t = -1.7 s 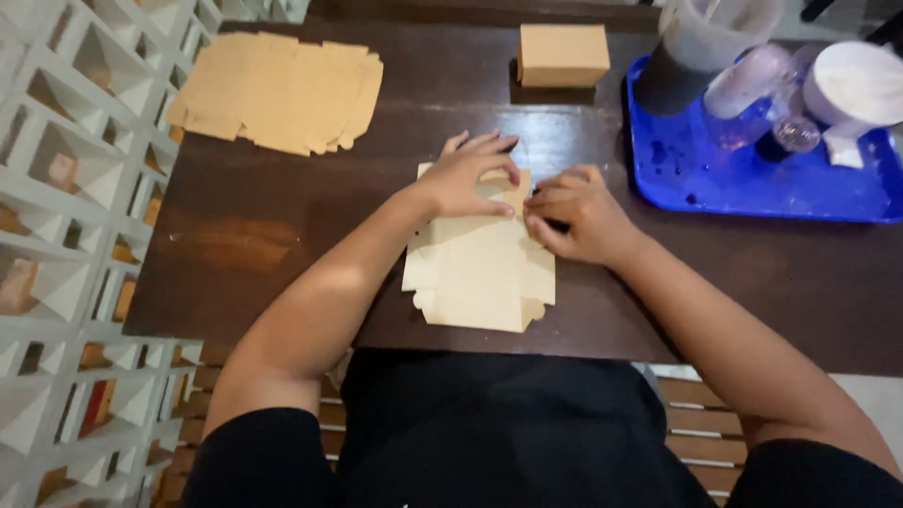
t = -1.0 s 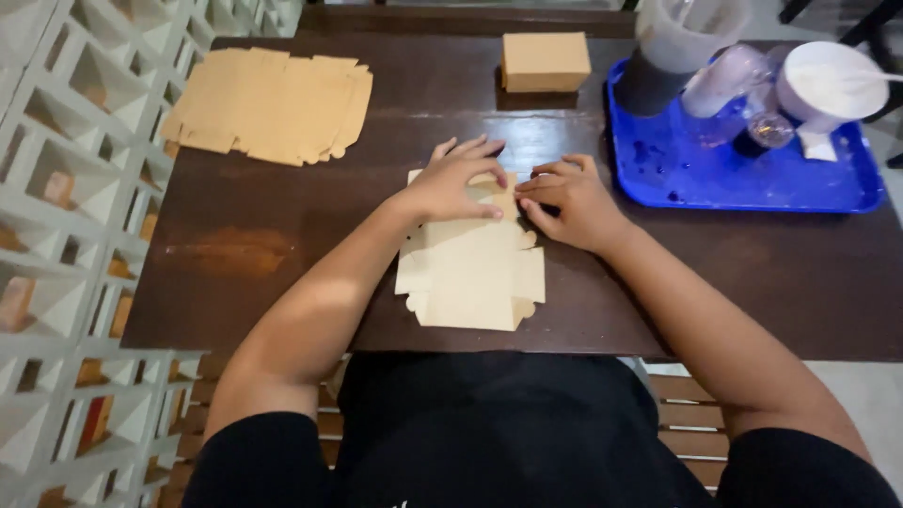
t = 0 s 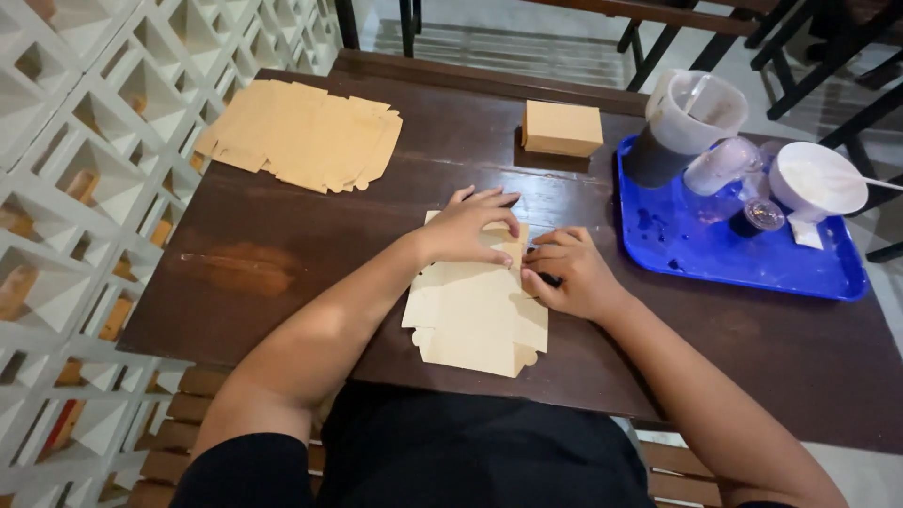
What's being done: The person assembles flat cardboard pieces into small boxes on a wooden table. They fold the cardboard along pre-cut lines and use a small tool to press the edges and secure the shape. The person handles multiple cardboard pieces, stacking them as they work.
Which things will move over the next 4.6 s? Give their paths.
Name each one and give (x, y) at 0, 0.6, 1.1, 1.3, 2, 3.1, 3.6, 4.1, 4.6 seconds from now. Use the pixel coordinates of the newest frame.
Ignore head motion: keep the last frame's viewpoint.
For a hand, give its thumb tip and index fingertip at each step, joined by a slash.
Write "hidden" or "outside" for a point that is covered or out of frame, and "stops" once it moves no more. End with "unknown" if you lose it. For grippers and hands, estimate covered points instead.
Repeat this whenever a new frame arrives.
right hand: (523, 272)/(527, 273) (521, 275)/(523, 271) (533, 256)/(526, 250) (532, 257)/(526, 246) (516, 278)/(522, 273) (525, 262)/(527, 260) (525, 260)/(528, 265) (530, 243)/(529, 243) (522, 267)/(530, 273)

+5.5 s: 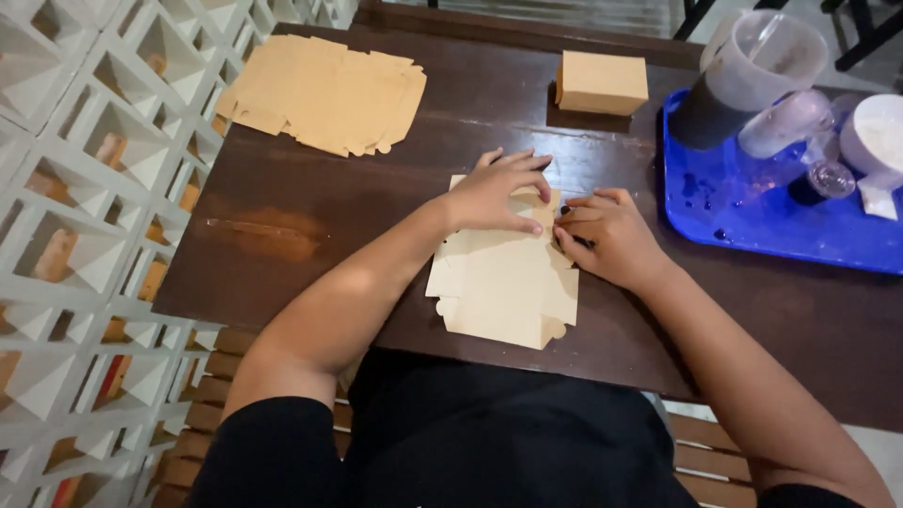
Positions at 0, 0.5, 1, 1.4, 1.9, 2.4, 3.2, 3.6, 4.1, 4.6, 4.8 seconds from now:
right hand: (556, 232)/(563, 239) (558, 225)/(563, 230) (563, 218)/(563, 219) (559, 236)/(562, 242) (564, 216)/(564, 218) (562, 227)/(565, 231) (564, 221)/(566, 224) (557, 237)/(563, 240) (562, 221)/(564, 222) stops

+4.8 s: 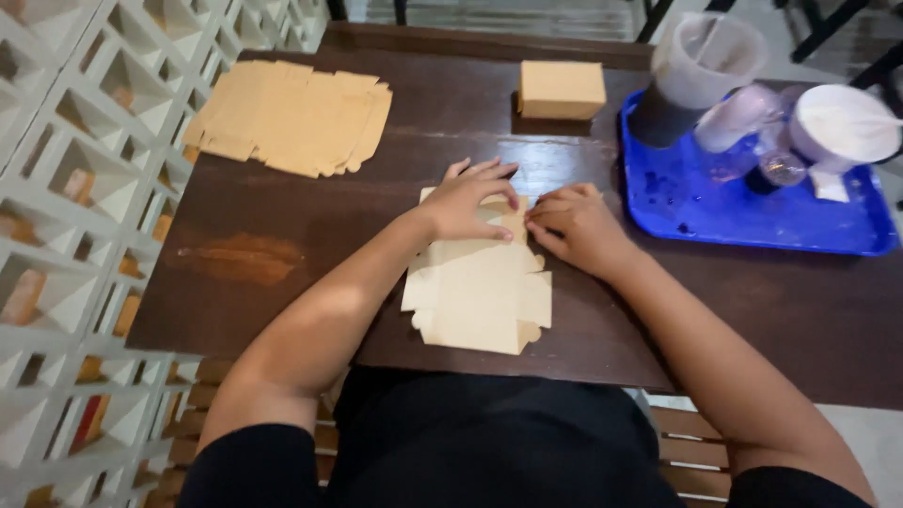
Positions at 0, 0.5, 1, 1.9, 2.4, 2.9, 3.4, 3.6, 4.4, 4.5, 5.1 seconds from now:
flat die-cut cardboard box blank, pale side up: (477, 271) (476, 273) (477, 272) (476, 271) (477, 271) (478, 272) (477, 272) (476, 270) (495, 278) (496, 278) (505, 286)
left hand: (513, 242)/(513, 208) (514, 241)/(514, 208) (515, 241)/(515, 207) (513, 242)/(512, 208) (513, 244)/(513, 209) (513, 244)/(512, 209) (514, 244)/(513, 210) (511, 239)/(512, 212) (433, 225)/(424, 211) (435, 221)/(424, 213) (480, 218)/(473, 218)
right hand: (529, 228)/(532, 231) (527, 241)/(530, 244) (531, 233)/(533, 237) (528, 238)/(532, 240) (529, 239)/(532, 245) (532, 217)/(533, 220) (530, 230)/(533, 235) (526, 224)/(529, 220) (522, 212)/(519, 208) (524, 210)/(520, 207) (545, 191)/(542, 193)

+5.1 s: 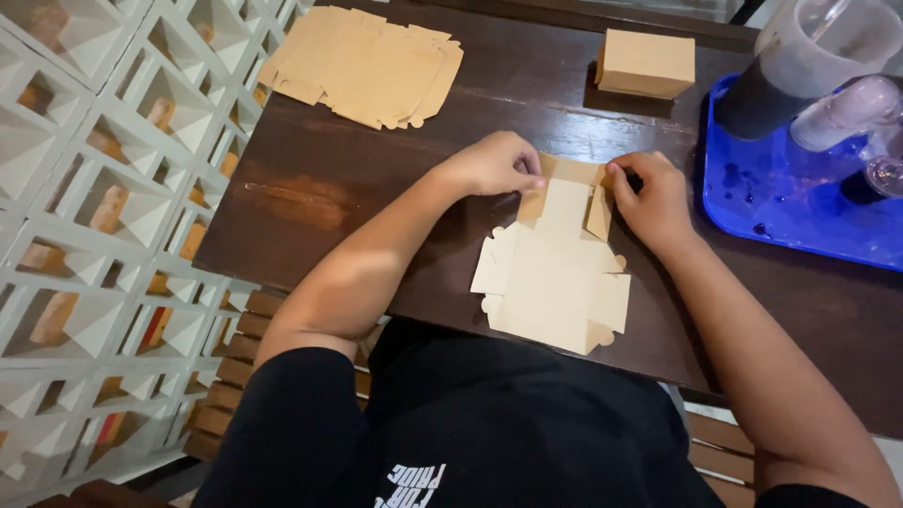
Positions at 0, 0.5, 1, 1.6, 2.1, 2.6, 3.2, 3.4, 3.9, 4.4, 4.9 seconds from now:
flat die-cut cardboard box blank, pale side up: (556, 260) (558, 271) (561, 274) (591, 267) (551, 198) (533, 181) (548, 182) stops
left hand: (542, 185)/(534, 185) (539, 201)/(534, 185) (558, 197)/(568, 189) (553, 191)/(590, 196) (499, 210)/(492, 174) (524, 252)/(505, 221) (543, 270)/(562, 197) (549, 265)/(567, 194) (549, 270)/(580, 196) stops
right hand: (614, 167)/(610, 168) (605, 194)/(598, 190) (604, 195)/(604, 189) (631, 194)/(612, 184) (685, 156)/(668, 152) (539, 249)/(535, 236) (572, 232)/(565, 222) (571, 248)/(566, 238) (556, 260)/(560, 258) (558, 257)/(561, 254) (565, 240)/(565, 236)

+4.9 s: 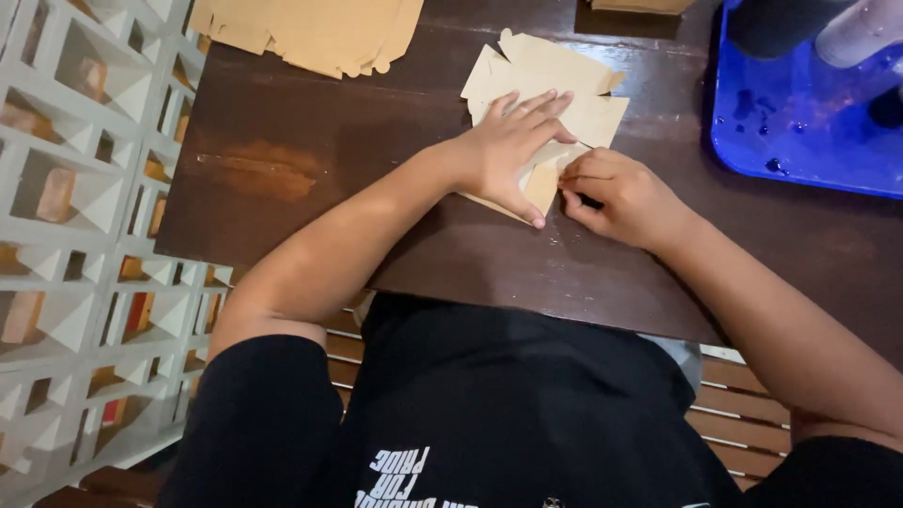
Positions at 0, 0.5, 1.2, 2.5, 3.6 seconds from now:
right hand: (561, 197)/(560, 192) (555, 205)/(554, 199) (557, 201)/(557, 198) (551, 213)/(556, 210) (559, 199)/(562, 199)

